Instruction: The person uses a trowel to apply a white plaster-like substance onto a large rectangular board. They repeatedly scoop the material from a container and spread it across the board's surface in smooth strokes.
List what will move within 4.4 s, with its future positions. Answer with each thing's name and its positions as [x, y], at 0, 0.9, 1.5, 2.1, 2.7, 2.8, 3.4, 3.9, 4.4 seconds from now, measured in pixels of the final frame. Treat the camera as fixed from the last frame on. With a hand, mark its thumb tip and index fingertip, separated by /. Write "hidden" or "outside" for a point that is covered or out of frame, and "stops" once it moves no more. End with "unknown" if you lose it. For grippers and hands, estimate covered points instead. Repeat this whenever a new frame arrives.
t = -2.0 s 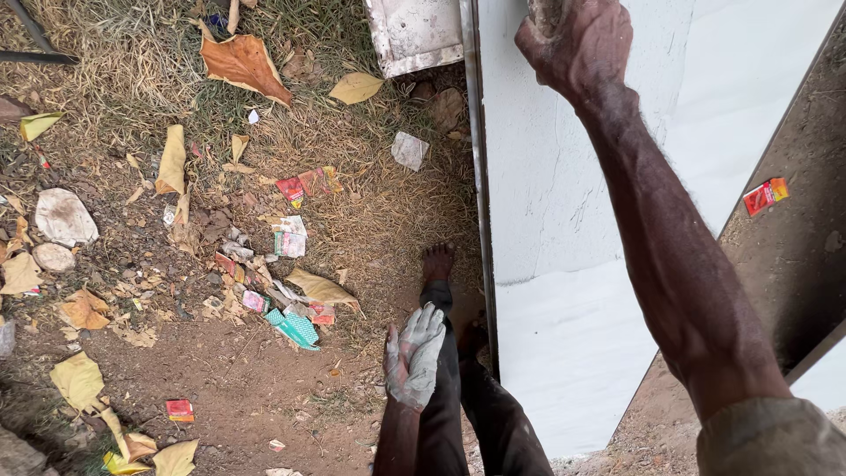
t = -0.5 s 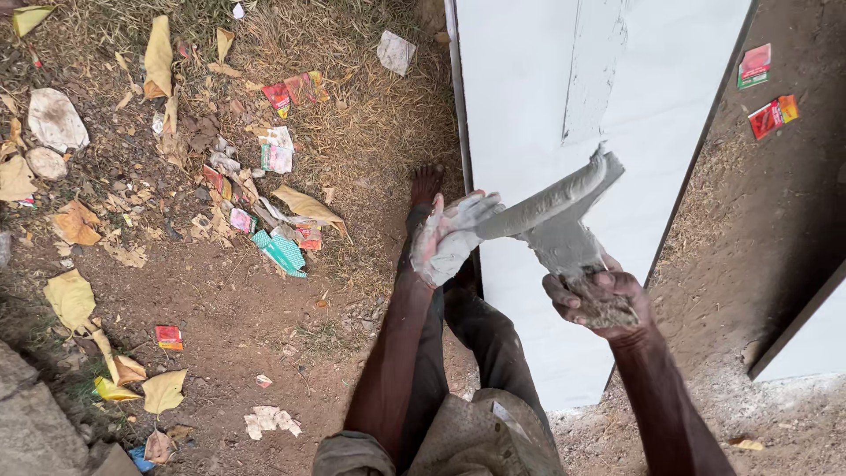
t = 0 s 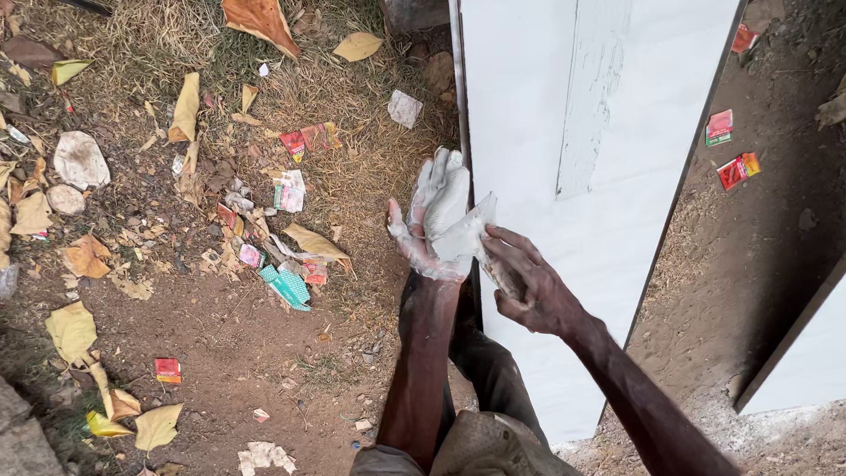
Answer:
wide putty-covered trowel: [478, 242] outside [514, 55] [551, 281] [658, 263] [639, 260] outside outside outside
left hand: [384, 204]/[429, 162] [319, 191]/[370, 158] [341, 244]/[386, 221] [419, 269]/[469, 257] [613, 198]/[653, 196] [626, 168]/[665, 172] [477, 159]/[498, 159] [479, 196]/[502, 200] [487, 190]/[509, 196]
right hand: [499, 297]/[484, 241] outside [530, 72]/[516, 64] [564, 308]/[538, 285] [668, 307]/[642, 259] [667, 298]/[622, 256] outside outside outside

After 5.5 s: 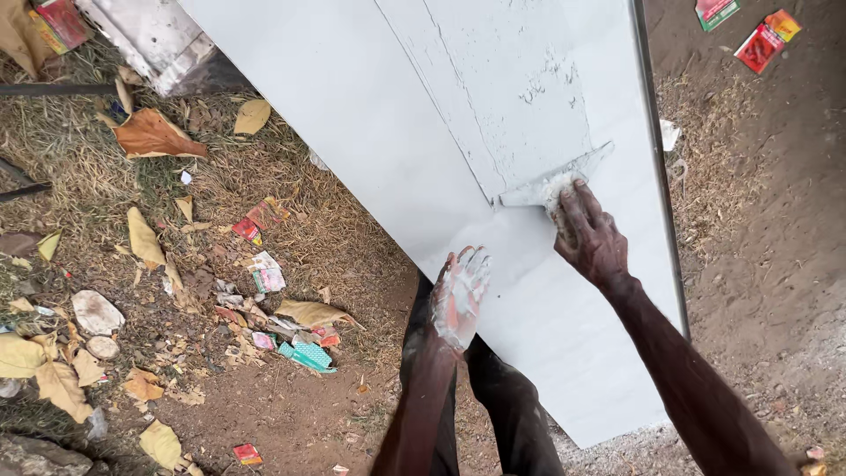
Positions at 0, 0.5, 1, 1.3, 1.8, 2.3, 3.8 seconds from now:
wide putty-covered trowel: [559, 189] [499, 273] [429, 6] outside outside hidden [460, 308]
left hand: [451, 256]/[472, 246] [430, 210]/[482, 178] [318, 242]/[368, 204] [327, 304]/[374, 273] [335, 307]/[379, 275] [347, 299]/[387, 276] [341, 257]/[400, 187]
right hand: [563, 237]/[565, 194] [516, 351]/[511, 280] [446, 81]/outside outside outside outside [509, 393]/[477, 322]

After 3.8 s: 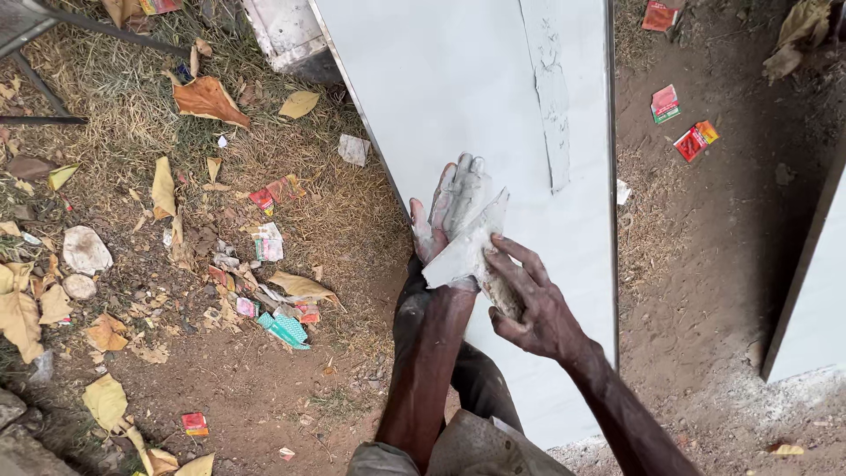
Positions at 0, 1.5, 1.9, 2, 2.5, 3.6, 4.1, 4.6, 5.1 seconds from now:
wide putty-covered trowel: [478, 254] hidden outside outside outside [537, 177] outside [577, 50] [582, 122]
left hand: [410, 202]/[455, 168] [405, 223]/[437, 222] [409, 213]/[442, 212] [410, 212]/[443, 212] [406, 211]/[441, 210] [493, 99]/[535, 112] [433, 198]/[460, 201] [431, 219]/[458, 221] [448, 254]/[474, 255]

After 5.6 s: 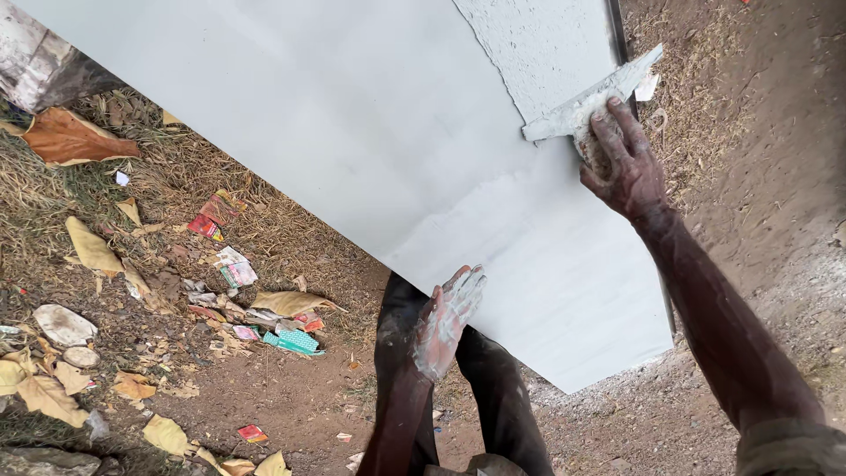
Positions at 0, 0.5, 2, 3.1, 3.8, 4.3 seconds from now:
wide putty-covered trowel: [592, 114] [551, 247] outside [502, 142] [674, 336] [454, 211]
left hand: [436, 288]/[467, 269] [490, 179]/[537, 174] [319, 296]/[366, 266] [356, 331]/[401, 302] [418, 240]/[496, 217] [4, 206]/[190, 18]
right hand: [583, 168]/[597, 115] [563, 309]/[579, 245] outside [510, 204]/[512, 141] [693, 430]/[632, 359] [528, 314]/[478, 218]

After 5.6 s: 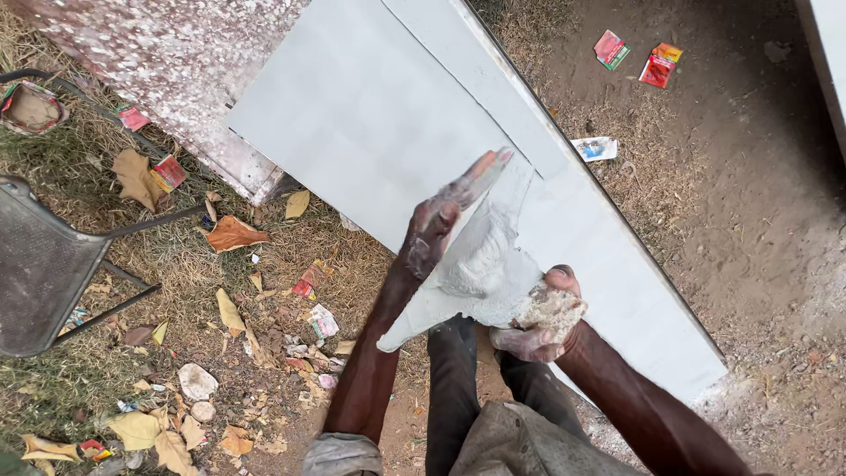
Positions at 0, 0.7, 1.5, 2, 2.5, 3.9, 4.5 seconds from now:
wide putty-covered trowel: [486, 275] [463, 192] [396, 3] outside hidden [530, 288] [489, 244]
left hand: [428, 192]/[474, 165] [373, 167]/[437, 140] [354, 241]/[390, 214] [371, 288]/[402, 261] [377, 285]/[409, 259] [449, 268]/[496, 244] [355, 304]/[389, 262]
right hand: [557, 275]/[483, 298] [496, 252]/[477, 189] [422, 36]/outside [412, 16]/outside [418, 31]/[418, 8] [551, 340]/[535, 291] [511, 275]/[480, 251]

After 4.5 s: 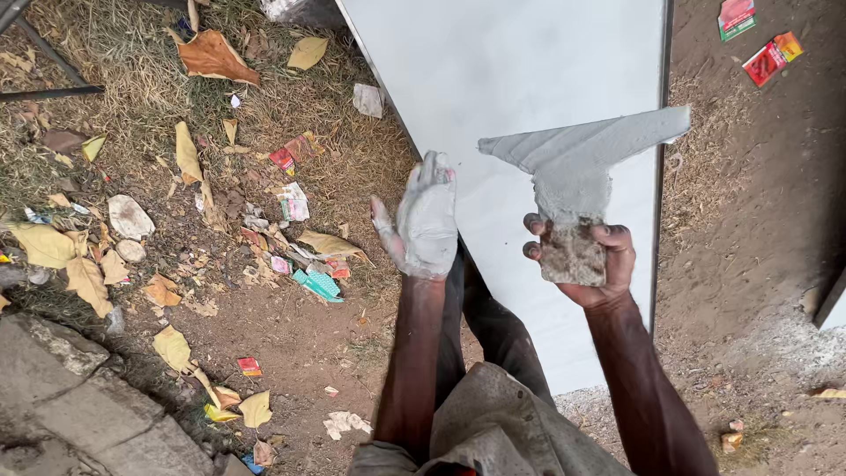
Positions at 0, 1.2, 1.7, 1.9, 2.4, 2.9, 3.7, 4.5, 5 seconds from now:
wide putty-covered trowel: [574, 185] outside outside outside outside [634, 267] [458, 341] [610, 161] [600, 149]
left hand: [367, 196]/[421, 162] [334, 241]/[380, 217] [321, 229]/[367, 210] [324, 220]/[369, 200] [331, 223]/[380, 206] [441, 242]/[486, 228] [394, 296]/[443, 278] [324, 286]/[364, 281] [343, 286]/[382, 283]
right hand: [589, 233]/[553, 190] outside outside outside outside [637, 301]/[619, 275] [470, 395]/[478, 347] [591, 166]/[623, 161] [594, 136]/[608, 146]

